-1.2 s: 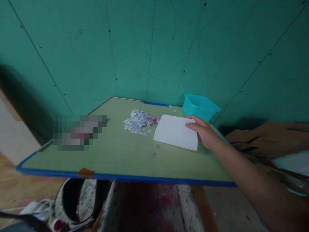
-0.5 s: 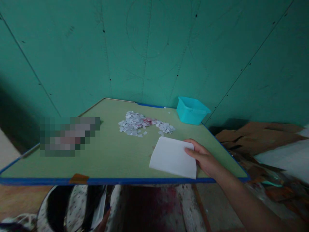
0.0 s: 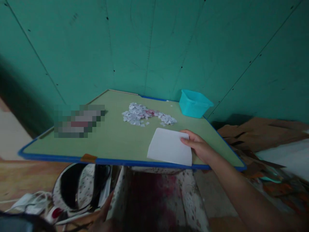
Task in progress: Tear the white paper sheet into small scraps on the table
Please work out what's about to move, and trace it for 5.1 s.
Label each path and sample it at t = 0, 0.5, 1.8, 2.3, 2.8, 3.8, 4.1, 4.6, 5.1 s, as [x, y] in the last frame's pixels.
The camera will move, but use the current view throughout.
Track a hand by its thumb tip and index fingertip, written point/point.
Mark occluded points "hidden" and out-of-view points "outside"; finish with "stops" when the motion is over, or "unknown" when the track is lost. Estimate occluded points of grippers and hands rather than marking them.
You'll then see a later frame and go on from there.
white paper sheet: [170, 146] [168, 142] [169, 129] [161, 127] [158, 139] [157, 143] [156, 148] [164, 122] [160, 132]
stained white rectangular bin: hidden hidden hidden [156, 193] [160, 196] [162, 196] [163, 193] [163, 193] [165, 195]
small pink paper scrap: [152, 143] [152, 143] [152, 143] [152, 143] [149, 157] hidden hidden hidden hidden
small pink paper scrap: [155, 135] [155, 135] [155, 135] [155, 135] [155, 135] [155, 135] [155, 135] [155, 135] [154, 157]
right hand: [180, 139]/[177, 135] [178, 139]/[176, 135] [178, 121]/[178, 119] [168, 124]/[168, 120] [166, 133]/[165, 128] [165, 135]/[164, 132] [167, 138]/[163, 135] [172, 119]/[172, 116] [168, 126]/[168, 122]

